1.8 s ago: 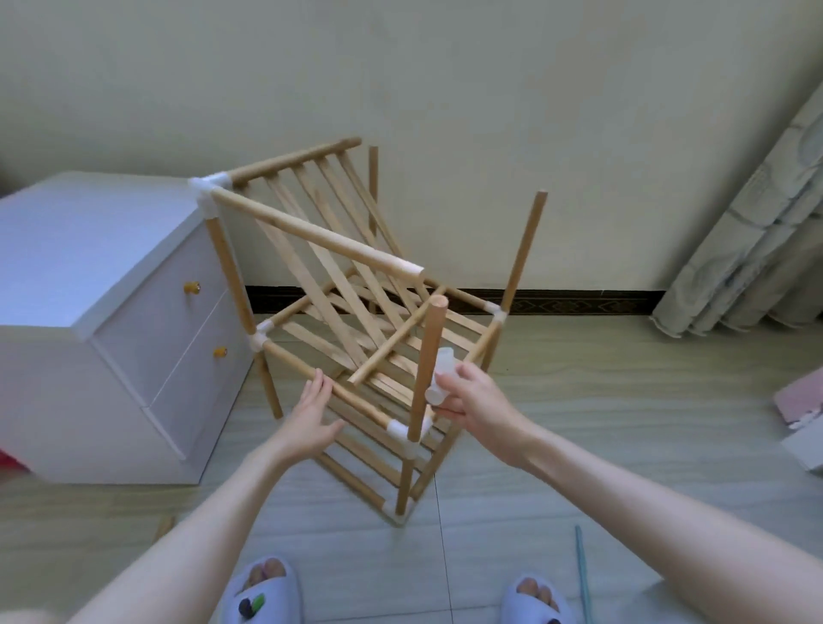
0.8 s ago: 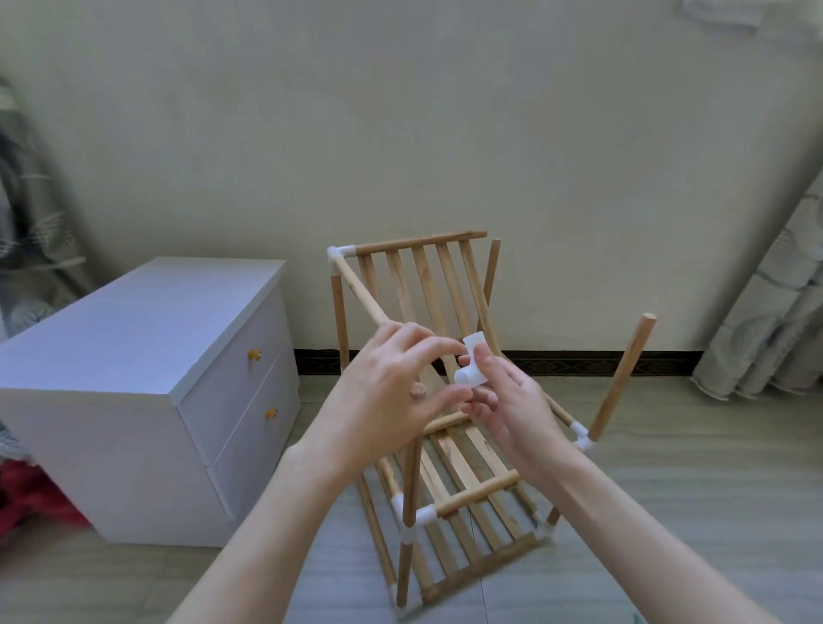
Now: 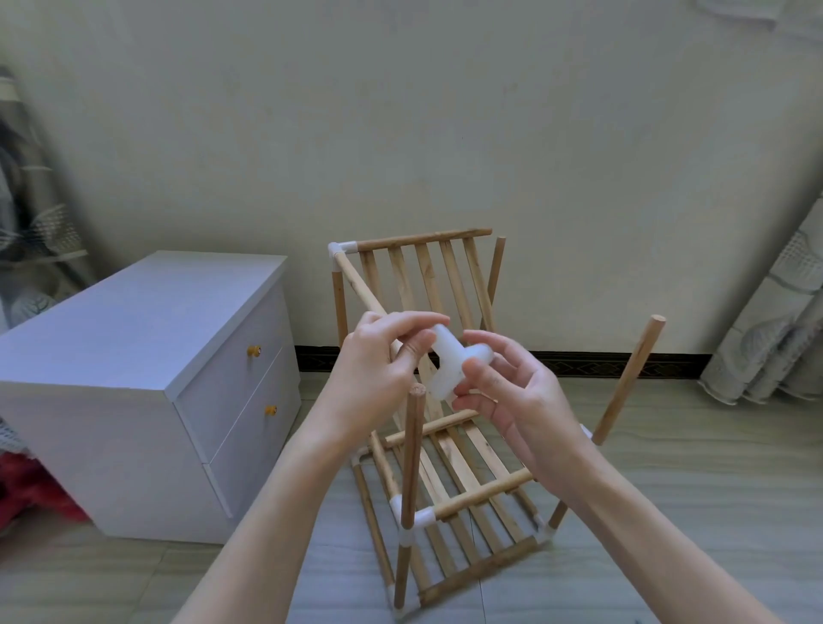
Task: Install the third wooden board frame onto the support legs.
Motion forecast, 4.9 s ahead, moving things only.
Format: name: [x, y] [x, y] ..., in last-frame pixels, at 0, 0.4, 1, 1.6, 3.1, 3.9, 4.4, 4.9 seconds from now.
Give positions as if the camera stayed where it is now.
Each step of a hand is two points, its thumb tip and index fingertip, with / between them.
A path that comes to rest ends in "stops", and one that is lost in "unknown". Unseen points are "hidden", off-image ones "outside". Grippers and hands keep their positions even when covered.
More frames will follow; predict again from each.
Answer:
wooden shelf rack: [457, 437] [456, 436] [453, 437] [449, 437] [447, 438] [445, 436] [420, 433] [408, 434]
slatted wooden board frame: [431, 306] [431, 306] [431, 306] [431, 306] [431, 306] [431, 306] [431, 306] [401, 339]
white plastic corner connector: [453, 358] [448, 364] [430, 365] [422, 351] [405, 372] [384, 372] [319, 369] [319, 374]
left hand: [432, 329]/[453, 312] [386, 337]/[399, 348] [406, 339]/[403, 333] [397, 317]/[413, 330] [384, 316]/[402, 331] [371, 329]/[355, 310] [318, 316]/[331, 316] [289, 326]/[312, 326]
right hand: [465, 359]/[458, 336] [458, 360]/[445, 349] [431, 360]/[422, 347] [418, 350]/[410, 324] [394, 380]/[398, 352] [427, 432]/[426, 417] [434, 508]/[431, 491] [385, 433]/[385, 417]

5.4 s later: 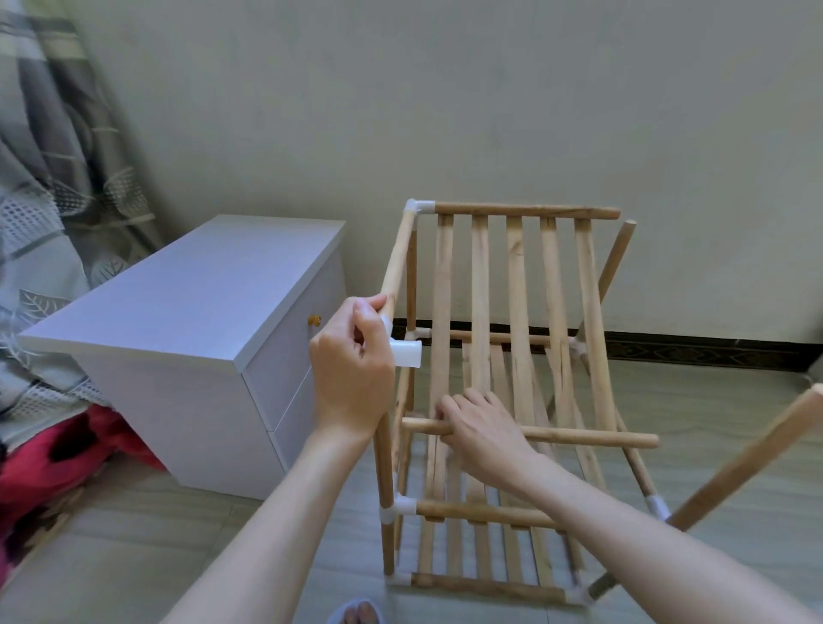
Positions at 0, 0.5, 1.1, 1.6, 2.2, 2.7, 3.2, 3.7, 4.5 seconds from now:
wooden shelf rack: [504, 418] [515, 426] [520, 429] [512, 430] [513, 428] [516, 427] [511, 427] [510, 422] [520, 432]
slatted wooden board frame: [518, 315] [582, 291] [590, 287] [571, 283] [602, 260] [606, 258] [583, 259] [567, 258] [626, 264]
left hand: [358, 301]/[393, 307] [360, 310]/[393, 302] [428, 358]/[421, 322] [419, 352]/[421, 356] [398, 301]/[409, 300] [392, 289]/[398, 271] [433, 361]/[388, 286] [431, 354]/[388, 289] [419, 338]/[405, 304]
right hand: [441, 422]/[433, 411] [470, 375]/[477, 367] [453, 383]/[472, 373] [465, 366]/[495, 359] [458, 379]/[463, 354] [455, 373]/[461, 365] [441, 369]/[447, 361] [444, 347]/[449, 358] [427, 390]/[442, 370]

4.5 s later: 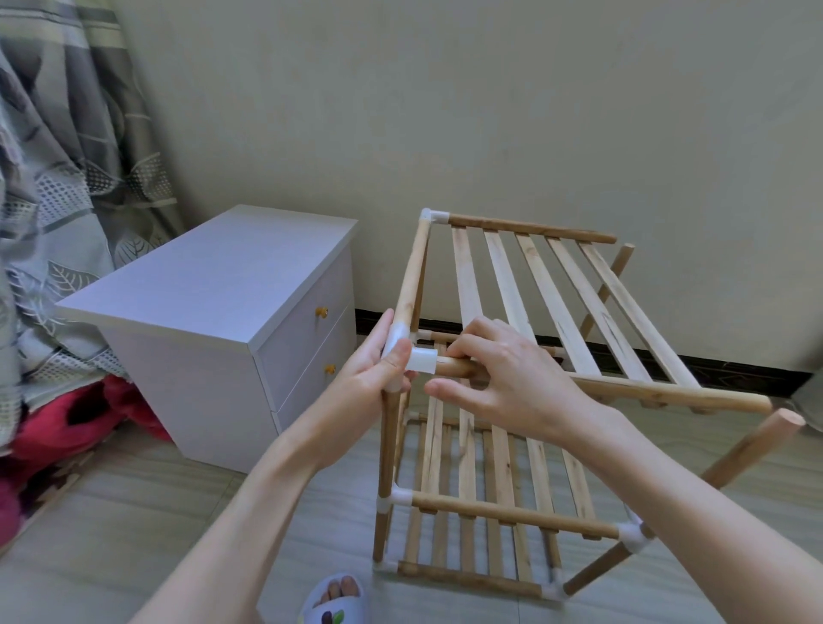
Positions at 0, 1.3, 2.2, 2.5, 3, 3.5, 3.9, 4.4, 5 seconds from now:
wooden shelf rack: [499, 425] [487, 415] [506, 429] [513, 429] [508, 433] [508, 434] [516, 437] [522, 450] [525, 459]
slatted wooden board frame: [550, 299] [534, 300] [555, 302] [566, 307] [567, 308] [573, 312] [586, 317] [584, 326] [592, 336]
white plastic corner connector: [409, 356] [403, 366] [431, 376] [429, 378] [427, 380] [427, 378] [417, 382] [413, 376] [412, 377]
left hand: [418, 336]/[408, 305] [414, 289]/[419, 317] [416, 313]/[410, 283] [415, 315]/[406, 283] [417, 321]/[397, 280] [412, 323]/[391, 282] [432, 319]/[420, 303] [450, 375]/[450, 342] [442, 372]/[453, 353]
right hand: [420, 381]/[435, 366] [408, 399]/[434, 401] [435, 390]/[453, 385] [440, 397]/[451, 388] [431, 386]/[452, 385] [428, 383]/[453, 391] [429, 386]/[458, 398] [431, 395]/[461, 406] [428, 392]/[474, 411]

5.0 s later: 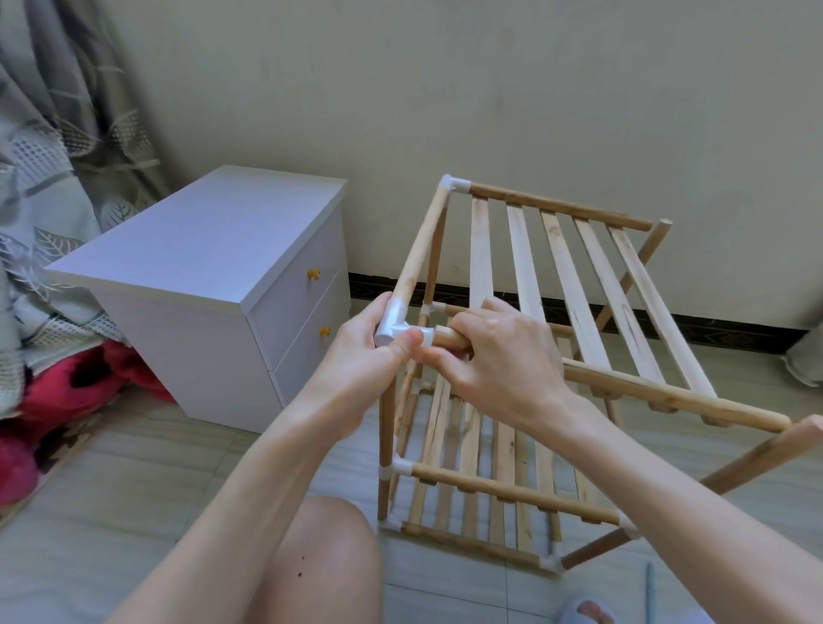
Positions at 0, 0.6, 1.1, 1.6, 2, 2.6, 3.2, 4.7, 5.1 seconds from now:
wooden shelf rack: [502, 401] [502, 408] [504, 411] [509, 405] [505, 392] [543, 404] [563, 409] [547, 376] [517, 367]
slatted wooden board frame: [568, 286] [573, 290] [576, 292] [581, 281] [569, 268] [601, 257] [615, 259] [596, 237] [559, 229]
white plastic corner connector: [396, 328] [394, 330] [397, 333] [406, 340] [408, 336] [483, 351] [512, 370] [517, 359] [650, 356]
left hand: [425, 324]/[434, 305] [421, 325]/[429, 300] [422, 332]/[433, 307] [412, 269]/[436, 273] [404, 264]/[423, 284] [474, 238]/[540, 315] [528, 267]/[570, 318] [455, 232]/[485, 259] [499, 266]/[523, 299]
right hand: [412, 342]/[456, 360] [420, 347]/[452, 365] [412, 354]/[434, 350] [499, 362]/[499, 354] [486, 355]/[485, 356] [575, 360]/[558, 339] [585, 369]/[572, 361] [568, 267]/[543, 327] [630, 284]/[629, 301]

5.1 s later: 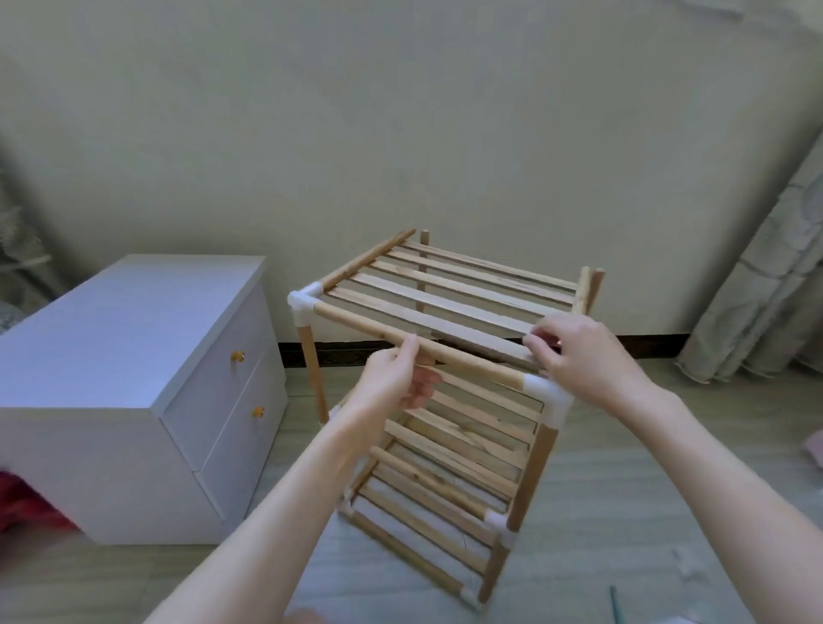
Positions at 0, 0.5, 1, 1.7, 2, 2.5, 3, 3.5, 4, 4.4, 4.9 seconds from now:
wooden shelf rack: [444, 425] [436, 417] [448, 419] [449, 412] [475, 408] [503, 411] [502, 400] stops
slatted wooden board frame: [457, 293] [462, 298] [459, 294] [463, 291] [490, 294] [523, 295] [520, 282] stops
white plastic corner connector: [550, 396] [582, 389] [620, 310] [615, 283] [598, 253] [586, 242] [556, 228] stops
white plastic corner connector: hidden hidden hidden hidden hidden [708, 617] [708, 617] [708, 617] [708, 617] [673, 622] [605, 518]
left hand: [410, 334]/[436, 360] [257, 315]/[272, 308] [342, 338]/[353, 307] [340, 350]/[352, 313] [371, 351]/[357, 295] [436, 362]/[435, 348] [476, 351]/[471, 343] [535, 479]/[560, 450] [518, 612]/[526, 567] outside/[501, 598] [539, 523]/[539, 505]
right hand: [522, 334]/[526, 348] [359, 315]/[376, 334] [486, 328]/[489, 355] [436, 367]/[431, 371] [592, 372]/[557, 361] [630, 373]/[655, 334] [633, 330]/[666, 298] [676, 498]/[693, 463] [716, 622]/[729, 603] [691, 618]/[693, 614] [616, 508]/[609, 497]

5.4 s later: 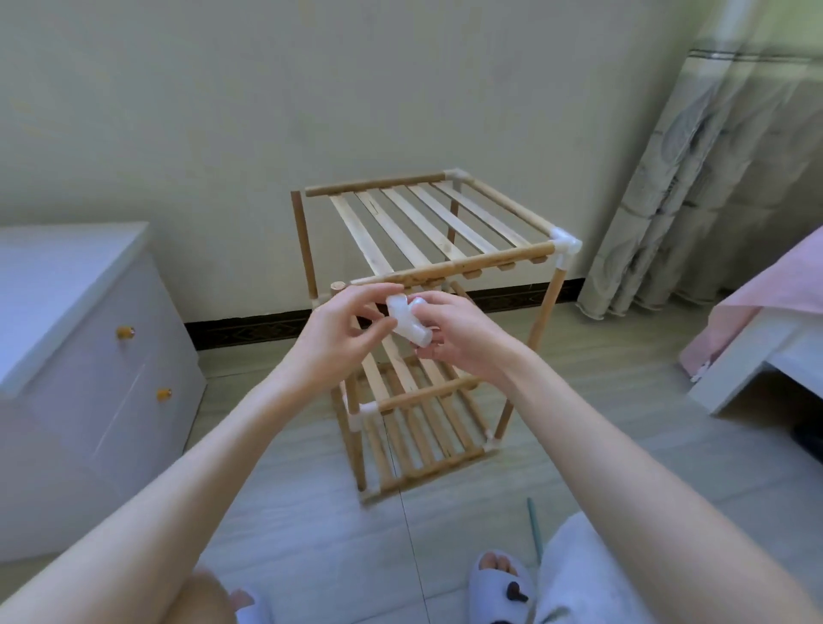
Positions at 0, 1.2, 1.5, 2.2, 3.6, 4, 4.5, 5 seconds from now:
wooden shelf rack: [411, 347] [423, 333] [425, 329] [425, 329] [427, 331] [426, 333] [426, 334] [401, 356]
white plastic corner connector: [457, 176] [456, 175] [455, 175] [458, 175] [459, 174] [457, 174] [453, 173] [418, 178]
white plastic corner connector: [409, 320] [319, 282] [328, 273] [334, 256] [349, 269] [352, 278] [350, 284] [374, 322]
left hand: [394, 317]/[404, 287] [320, 290]/[313, 261] [325, 277]/[332, 250] [326, 260]/[341, 235] [353, 273]/[361, 254] [364, 272]/[365, 263] [365, 277]/[366, 269] [358, 240]/[397, 281]
right hand: [412, 313]/[396, 306] [394, 275]/[381, 296] [388, 273]/[370, 279] [392, 252]/[384, 255] [398, 258]/[390, 263] [410, 260]/[403, 264] [400, 264]/[394, 273] [439, 283]/[421, 295]

